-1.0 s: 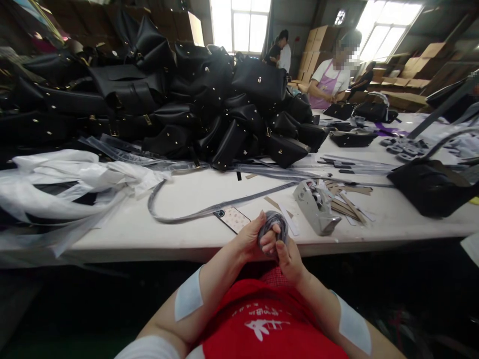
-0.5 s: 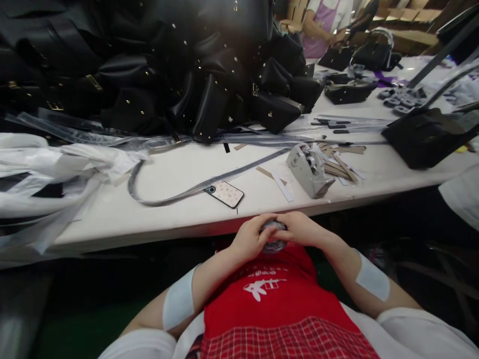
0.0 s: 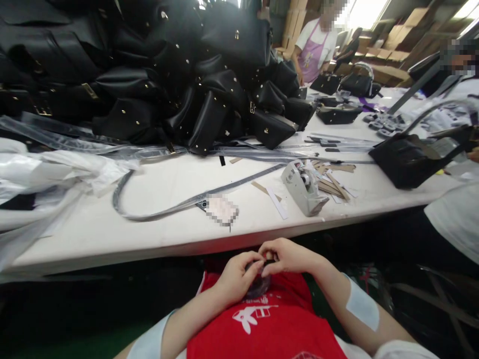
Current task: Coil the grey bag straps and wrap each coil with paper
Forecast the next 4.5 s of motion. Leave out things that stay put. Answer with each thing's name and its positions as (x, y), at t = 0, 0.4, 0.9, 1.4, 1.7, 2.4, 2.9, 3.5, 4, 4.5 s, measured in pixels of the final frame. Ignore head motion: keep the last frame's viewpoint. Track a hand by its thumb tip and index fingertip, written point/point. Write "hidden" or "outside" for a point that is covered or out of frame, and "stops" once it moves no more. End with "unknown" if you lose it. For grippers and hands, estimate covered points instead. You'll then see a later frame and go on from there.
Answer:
coiled grey strap: (258, 280) (252, 277) (254, 268) (250, 273) (251, 273) (253, 275) (259, 285) (260, 281) (259, 279) (255, 268)
brown and white paper strip: (276, 200) (274, 199) (273, 195) (270, 194) (258, 260) (267, 278) (261, 264) (260, 262) (260, 273) (259, 257)
left hand: (261, 260)/(265, 262) (257, 257)/(258, 261) (254, 257)/(256, 259) (251, 251)/(257, 256) (250, 248)/(258, 254) (252, 251)/(260, 256) (263, 266)/(268, 271) (260, 262)/(262, 270) (265, 271)/(258, 260) (259, 261)/(261, 251)
right hand: (262, 267)/(260, 256) (279, 203)/(280, 206) (283, 199)/(281, 204) (280, 203)/(279, 203) (271, 268)/(261, 248) (263, 278)/(260, 274) (257, 253)/(263, 258) (263, 251)/(261, 260) (261, 265)/(260, 265) (277, 262)/(266, 243)

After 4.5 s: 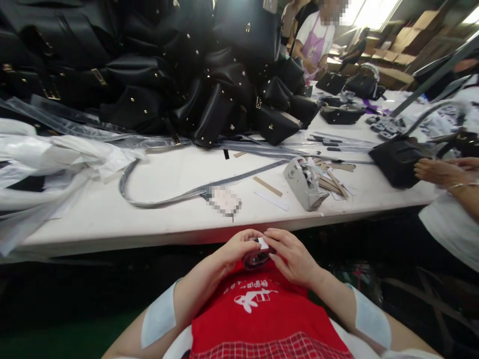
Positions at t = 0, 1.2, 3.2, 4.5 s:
coiled grey strap: (257, 255) (273, 228) hidden hidden
long grey strap in plastic sleeve: (176, 199) (176, 199) (179, 197) (306, 230)
brown and white paper strip: (263, 243) (274, 227) hidden hidden
left hand: (262, 249)/(263, 241) (276, 232)/(272, 223) (202, 202)/(204, 193) (254, 257)/(240, 285)
right hand: (278, 251)/(269, 233) (285, 226)/(282, 235) (352, 165)/(353, 159) (349, 240)/(347, 220)

